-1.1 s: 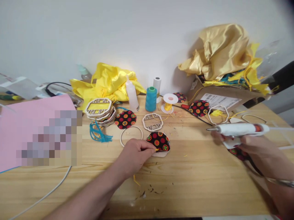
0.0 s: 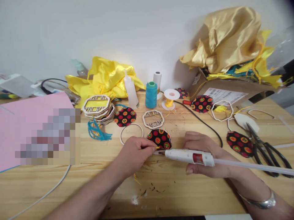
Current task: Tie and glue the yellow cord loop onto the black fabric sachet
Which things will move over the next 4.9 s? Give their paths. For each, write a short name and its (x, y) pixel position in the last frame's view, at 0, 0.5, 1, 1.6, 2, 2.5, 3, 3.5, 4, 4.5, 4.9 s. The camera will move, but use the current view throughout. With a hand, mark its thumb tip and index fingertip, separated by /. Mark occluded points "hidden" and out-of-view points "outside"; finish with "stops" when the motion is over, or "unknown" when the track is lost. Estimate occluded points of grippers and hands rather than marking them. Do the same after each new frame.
white hot glue gun: (189, 157) (189, 157) (190, 156) (188, 158) (204, 155) (199, 126) (168, 137) (163, 138) (164, 138) (165, 136) (166, 136)
yellow cord loop: (136, 178) (136, 178) (136, 178) (136, 178) (136, 178) (136, 178) (136, 177) (136, 179) (158, 157) (154, 153) (154, 150)
left hand: (155, 147)/(161, 149) (155, 148)/(161, 149) (156, 148)/(160, 149) (156, 148)/(160, 150) (156, 147)/(160, 149) (156, 148)/(161, 149) (155, 148)/(162, 150) (155, 148)/(162, 150) (153, 159)/(158, 158) stops
right hand: (183, 172)/(196, 163) (183, 171)/(197, 162) (183, 169)/(197, 161) (183, 171)/(198, 162) (211, 176)/(203, 165) (183, 147)/(176, 138) (166, 149)/(165, 146) (161, 148)/(165, 146) (163, 147)/(165, 146) (163, 147)/(167, 144) (164, 147)/(168, 144)

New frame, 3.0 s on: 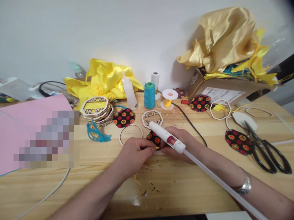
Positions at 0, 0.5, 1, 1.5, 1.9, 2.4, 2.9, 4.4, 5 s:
white hot glue gun: (167, 137) (162, 138) (162, 137) (164, 136) (165, 135) (166, 135) (164, 135) (207, 133) (207, 133)
yellow cord loop: (136, 178) (136, 179) (157, 157) (153, 153) (154, 150) (159, 153) (138, 184) (138, 182) (156, 151)
left hand: (154, 148)/(161, 149) (154, 148)/(161, 150) (152, 159)/(158, 158) (153, 159)/(157, 158) (152, 159)/(156, 157) (156, 156)/(158, 159) (155, 150)/(156, 147) (156, 150)/(159, 151) (156, 150)/(159, 151)
right hand: (165, 149)/(164, 146) (161, 147)/(164, 146) (162, 147)/(164, 146) (162, 147)/(166, 144) (163, 146)/(167, 143) (164, 147)/(168, 144) (165, 146)/(164, 144) (155, 199)/(153, 191) (157, 174)/(143, 174)

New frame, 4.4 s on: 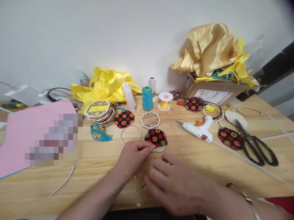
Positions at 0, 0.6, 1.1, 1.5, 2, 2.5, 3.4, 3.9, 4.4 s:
yellow cord loop: (137, 175) (153, 147) (144, 177) (143, 175) (149, 165) (153, 156) (151, 161) (153, 154) (157, 156)
left hand: (153, 146)/(156, 147) (153, 147)/(156, 148) (153, 147)/(156, 147) (153, 147)/(156, 147) (154, 148)/(158, 149) (155, 150)/(159, 152) (154, 152)/(160, 152) (151, 154)/(156, 155) (152, 158)/(156, 158)
right hand: (152, 187)/(150, 182) (154, 167)/(141, 167) (160, 150)/(157, 155) (147, 183)/(150, 177) (158, 162)/(154, 166) (159, 151)/(160, 156) (162, 151)/(159, 149) (163, 149)/(161, 153) (162, 149)/(161, 153)

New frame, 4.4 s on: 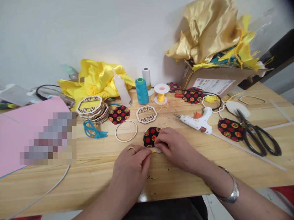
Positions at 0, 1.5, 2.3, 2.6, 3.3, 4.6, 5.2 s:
yellow cord loop: (153, 151) (155, 149) (155, 150) (154, 151) (150, 155) (148, 160) (148, 161)
right hand: (158, 143)/(157, 148) (160, 147)/(157, 150) (158, 148)/(155, 151) (157, 149)/(154, 152) (159, 150)/(155, 154) (170, 151)/(156, 149) (164, 159)/(153, 148)

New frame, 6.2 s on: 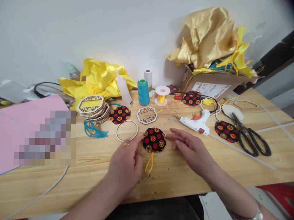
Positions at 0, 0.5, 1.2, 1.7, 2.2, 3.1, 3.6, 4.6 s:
yellow cord loop: (150, 163) (150, 163) (150, 163) (150, 163) (155, 165) (155, 162) (157, 165) (157, 165)
left hand: (136, 152)/(144, 136) (147, 151)/(155, 149) (147, 151)/(157, 150) (145, 153)/(157, 150) (146, 153)/(159, 151) (145, 154)/(157, 152) (140, 159)/(157, 148) (148, 160)/(156, 155)
right hand: (176, 141)/(170, 129) (163, 152)/(159, 156) (166, 152)/(161, 149) (162, 156)/(173, 169) (160, 157)/(160, 163) (161, 156)/(161, 161) (170, 149)/(167, 152) (156, 161)/(151, 156)

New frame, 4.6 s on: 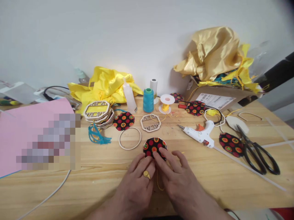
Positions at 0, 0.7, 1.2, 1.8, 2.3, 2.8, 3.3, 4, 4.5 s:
white spool of yellow cord: (166, 104) (166, 104) (166, 104) (166, 104) (166, 104) (166, 104) (164, 103) (172, 100) (172, 100)
left hand: (151, 173)/(160, 167) (151, 153)/(156, 138) (149, 155)/(154, 138) (147, 153)/(152, 136) (144, 151)/(150, 138) (143, 151)/(150, 137) (142, 150)/(148, 136) (135, 138)/(122, 123) (135, 140)/(122, 123)
right hand: (159, 173)/(153, 168) (166, 153)/(159, 136) (165, 153)/(157, 139) (168, 148)/(159, 137) (156, 121)/(152, 124) (184, 110)/(180, 111) (167, 101)/(164, 97) (141, 134)/(146, 117) (144, 132)/(147, 118)

